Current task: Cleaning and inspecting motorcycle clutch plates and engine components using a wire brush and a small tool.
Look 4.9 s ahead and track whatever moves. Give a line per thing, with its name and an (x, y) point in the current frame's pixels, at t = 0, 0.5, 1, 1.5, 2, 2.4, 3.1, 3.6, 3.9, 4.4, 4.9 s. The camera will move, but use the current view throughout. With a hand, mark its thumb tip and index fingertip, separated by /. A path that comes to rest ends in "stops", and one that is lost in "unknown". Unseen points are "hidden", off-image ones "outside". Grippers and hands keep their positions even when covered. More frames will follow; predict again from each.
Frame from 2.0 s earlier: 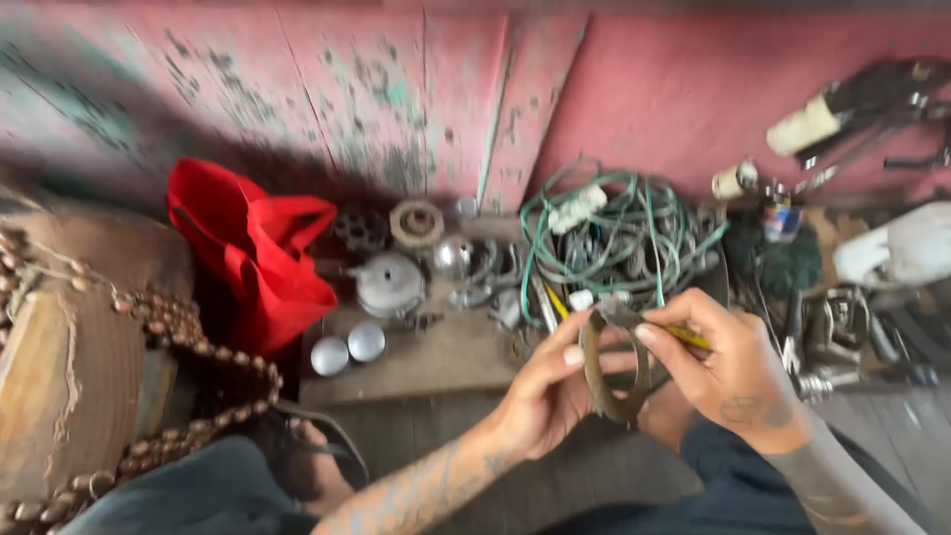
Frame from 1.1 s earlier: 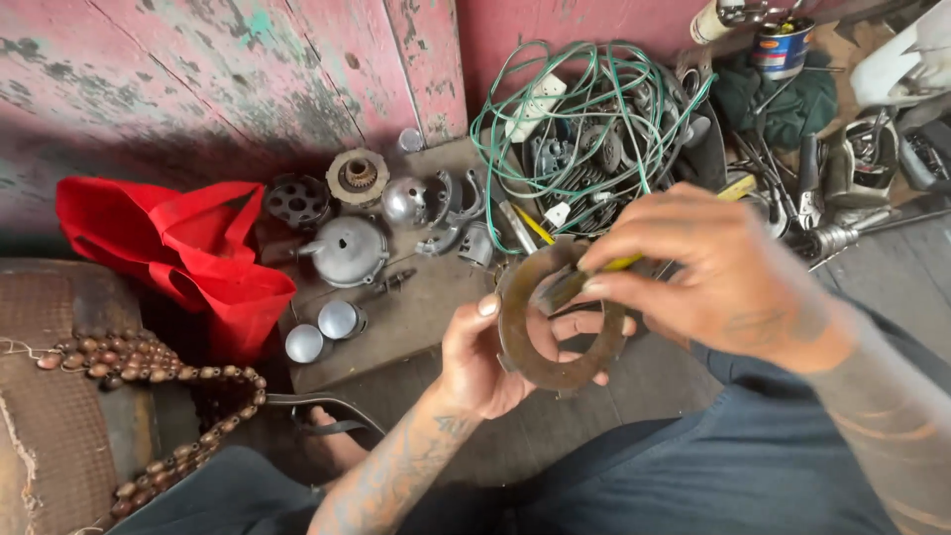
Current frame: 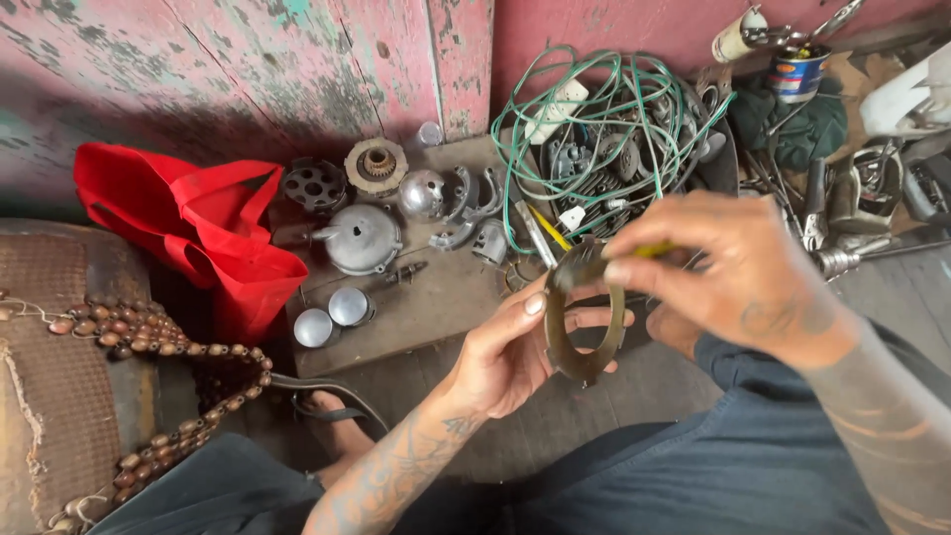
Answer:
ring-shaped clutch plate: (584, 312) (594, 326) (592, 328) (592, 326) (571, 319) (581, 334) (532, 289) (527, 338) (594, 292) (551, 334) (494, 260)
yellow-handled wire brush: (651, 251) (643, 260) (645, 260) (725, 186) (657, 246) (741, 165) (618, 261) (607, 288) (709, 256) (689, 224) (579, 160)
left hand: (546, 297)/(606, 265) (554, 291)/(624, 284) (547, 293)/(622, 284) (543, 305)/(619, 270) (517, 316)/(580, 277) (520, 346)/(606, 271) (487, 383)/(464, 243) (492, 454)/(421, 366) (466, 397)/(530, 228) (447, 360)/(653, 243) (382, 231)/(545, 195)
right hand: (613, 278)/(609, 261) (615, 275)/(608, 262) (610, 273)/(610, 260) (667, 191)/(674, 182) (617, 264)/(620, 249) (697, 171)/(707, 157) (592, 271)/(586, 241) (585, 286)/(573, 282) (702, 251)/(697, 235) (602, 256)/(611, 243) (525, 192)/(530, 178)

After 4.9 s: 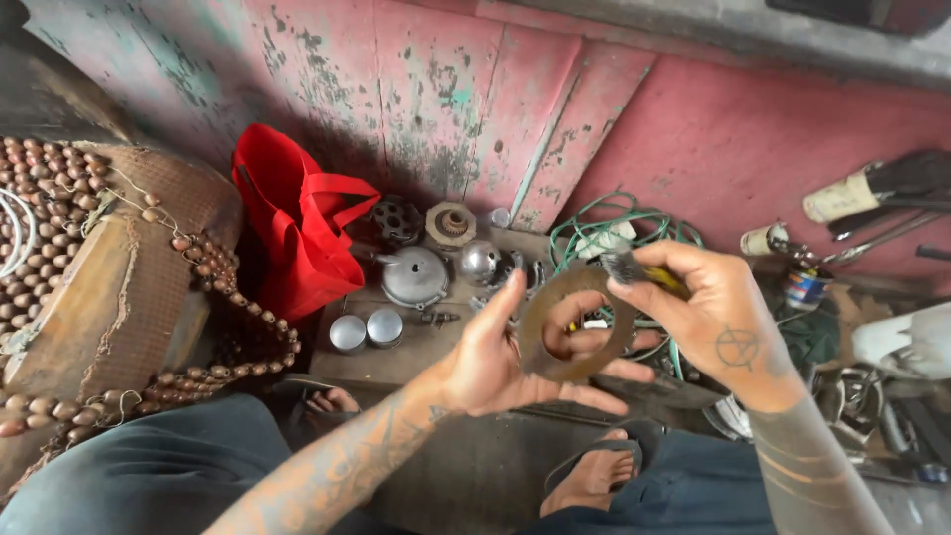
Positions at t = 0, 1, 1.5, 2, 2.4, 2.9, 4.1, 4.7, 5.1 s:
ring-shaped clutch plate: (576, 322) (463, 345) (505, 343) (470, 327) (475, 341) (482, 346) (478, 352) (477, 354) (470, 337)
yellow-handled wire brush: (660, 276) (532, 297) (553, 318) (508, 319) (508, 320) (517, 335) (500, 331) (498, 337) (507, 318)
left hand: (522, 269)/(628, 291) (446, 356)/(476, 294) (500, 359)/(512, 294) (462, 337)/(470, 283) (465, 345)/(482, 301) (469, 352)/(488, 303) (467, 356)/(479, 307) (463, 351)/(476, 306) (446, 358)/(477, 303)
right hand: (614, 284)/(618, 277) (486, 300)/(509, 319) (535, 311)/(546, 332) (488, 318)/(507, 337) (491, 311)/(513, 336) (499, 326)/(512, 352) (482, 312)/(463, 333) (479, 316)/(462, 338) (496, 295)/(499, 333)

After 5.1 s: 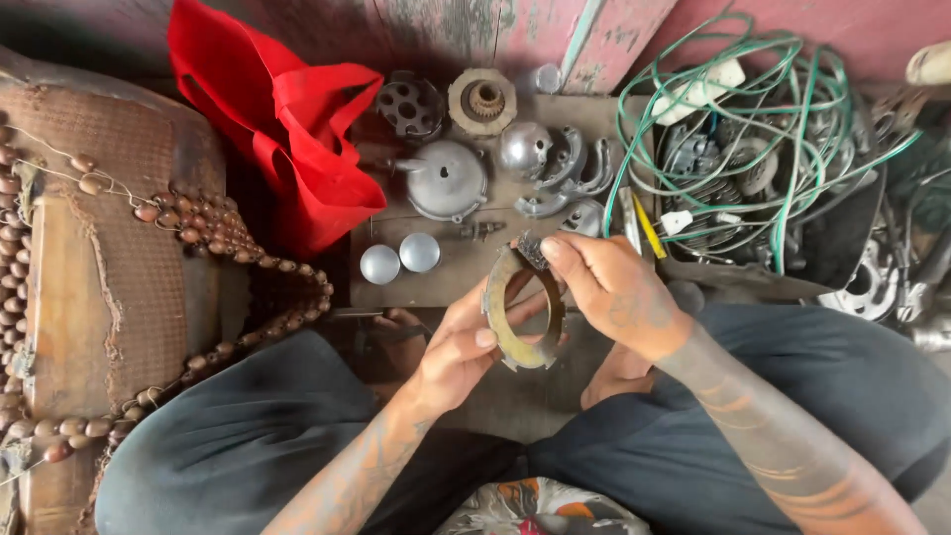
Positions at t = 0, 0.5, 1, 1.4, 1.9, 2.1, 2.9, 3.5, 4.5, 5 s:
ring-shaped clutch plate: (525, 305) (520, 302) (528, 299) (524, 292) (516, 274) (518, 276) (531, 309) (542, 331) (545, 332) (552, 361)
yellow-handled wire brush: (572, 267) (569, 277) (592, 286) (598, 279) (590, 237) (585, 241) (596, 271) (592, 296) (598, 287) (697, 210)
left hand: (496, 344)/(530, 247) (489, 331)/(534, 264) (523, 320)/(555, 321) (514, 322)/(547, 329) (499, 325)/(515, 241) (471, 312)/(526, 244) (496, 329)/(541, 265) (512, 336)/(550, 279) (514, 324)/(573, 293) (494, 346)/(580, 321)
right hand: (555, 240)/(561, 285) (544, 252)/(556, 300) (536, 270)/(566, 293) (543, 263)/(573, 282) (575, 229)/(569, 234) (583, 227)/(571, 234) (554, 277)/(568, 247) (545, 302)/(562, 286) (545, 291)/(571, 286) (656, 207)/(679, 195)

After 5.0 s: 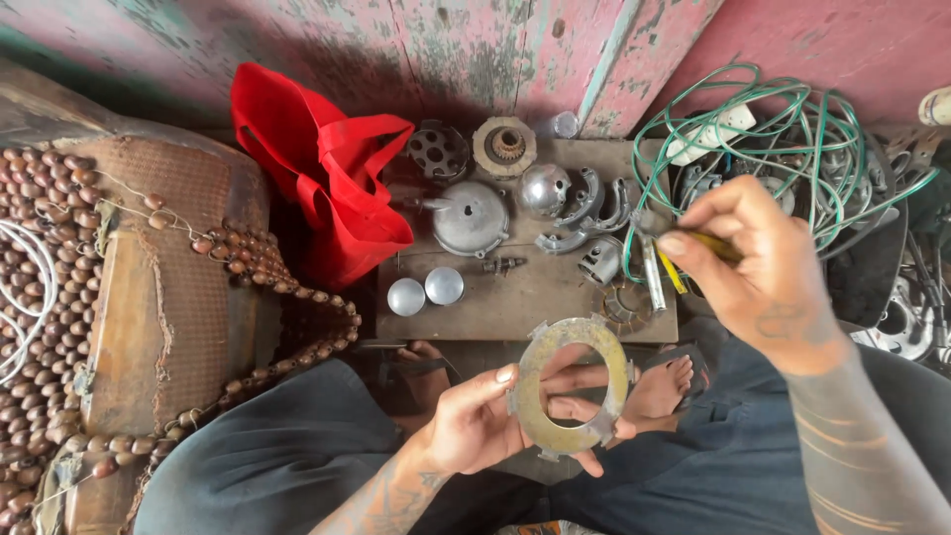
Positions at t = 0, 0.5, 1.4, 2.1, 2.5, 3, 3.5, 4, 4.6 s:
ring-shaped clutch plate: (572, 386) (580, 395) (536, 346) (539, 354) (524, 335) (564, 331) (547, 356) (519, 360) (518, 348)
yellow-handled wire brush: (707, 242) (649, 329) (719, 270) (673, 326) (691, 315) (645, 321) (651, 323) (690, 337) (646, 328)
left hand: (516, 370)/(599, 348) (547, 394)/(614, 356) (552, 403)/(530, 302) (557, 399)/(539, 348) (544, 380)/(523, 332) (557, 405)/(489, 277) (513, 364)/(567, 325) (487, 368)/(530, 327) (495, 346)/(537, 324)
right hand: (668, 240)/(690, 228) (608, 352)/(625, 334) (675, 271)/(690, 253) (629, 339)/(637, 325) (645, 319)/(657, 307) (600, 325)/(623, 332) (611, 333)/(604, 327) (667, 351)/(650, 309) (640, 336)/(626, 305)

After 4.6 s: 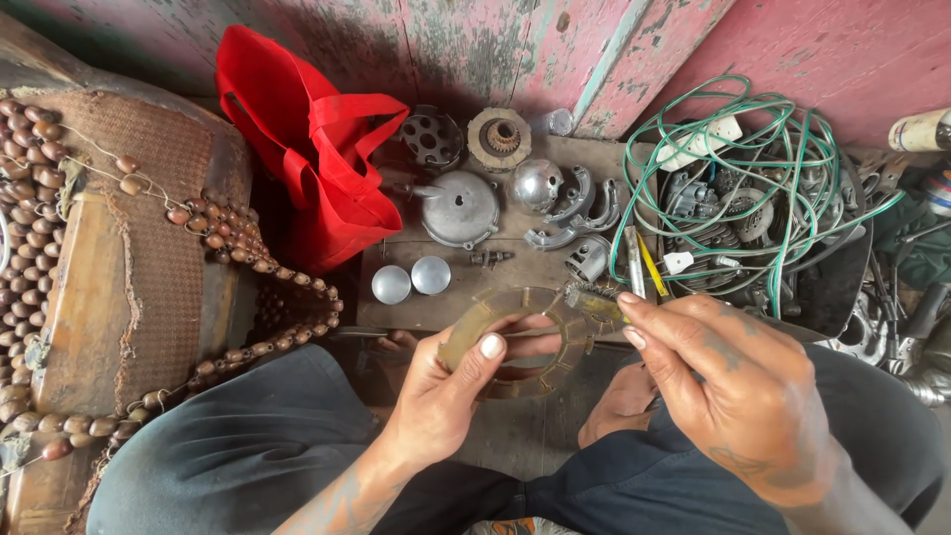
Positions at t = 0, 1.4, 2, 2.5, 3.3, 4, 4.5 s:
ring-shaped clutch plate: (517, 340) (490, 357) (485, 362) (477, 372) (494, 380) (499, 372) (468, 359)
yellow-handled wire brush: (648, 325) (673, 343) (639, 356) (641, 336) (635, 350) (631, 335) (676, 334)
left hand: (495, 337)/(536, 317) (458, 350)/(510, 326) (463, 353)/(512, 338) (457, 367)/(498, 339) (485, 371)/(522, 349) (485, 361)/(523, 337) (443, 351)/(490, 327)
right hand: (641, 333)/(630, 301) (666, 358)/(650, 325) (638, 357)/(617, 331) (636, 342)/(620, 312) (629, 363)/(616, 328) (619, 345)/(609, 317) (657, 345)/(659, 316)

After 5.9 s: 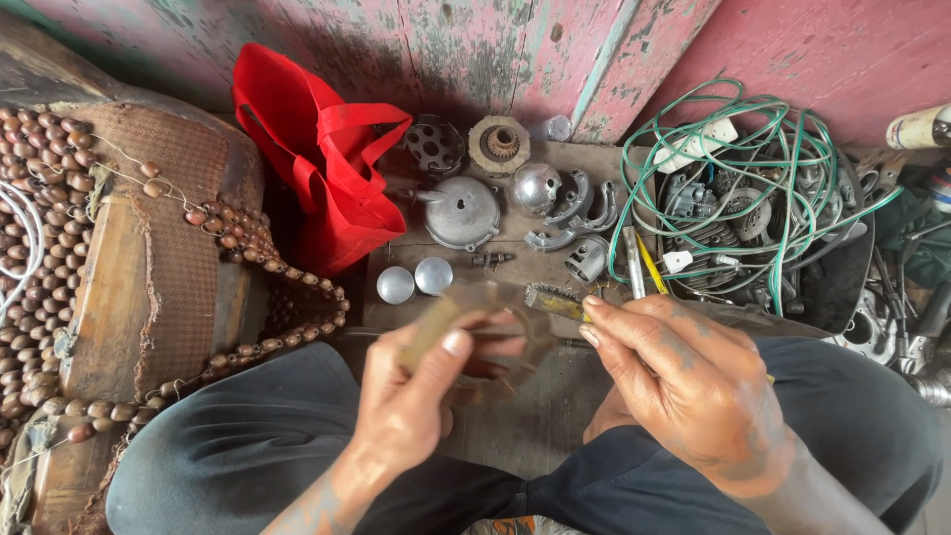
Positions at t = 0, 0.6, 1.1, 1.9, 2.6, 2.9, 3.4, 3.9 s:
ring-shaped clutch plate: (475, 342) (493, 352) (493, 355) (472, 343) (439, 326) (492, 345) (448, 338) (410, 341)
yellow-handled wire brush: (624, 327) (620, 323) (616, 321) (622, 324) (655, 295) (619, 309) (641, 298) (632, 316)
left hand: (461, 337)/(499, 311) (479, 345)/(517, 323) (481, 348)/(520, 325) (454, 335)/(497, 311) (410, 322)/(460, 302) (475, 341)/(516, 316) (423, 332)/(476, 312) (375, 347)/(410, 315)
right hand: (600, 333)/(595, 306) (597, 331)/(595, 304) (597, 331)/(595, 304) (599, 331)/(596, 307) (634, 296)/(639, 278) (603, 316)/(596, 289) (618, 296)/(608, 275) (583, 318)/(576, 299)

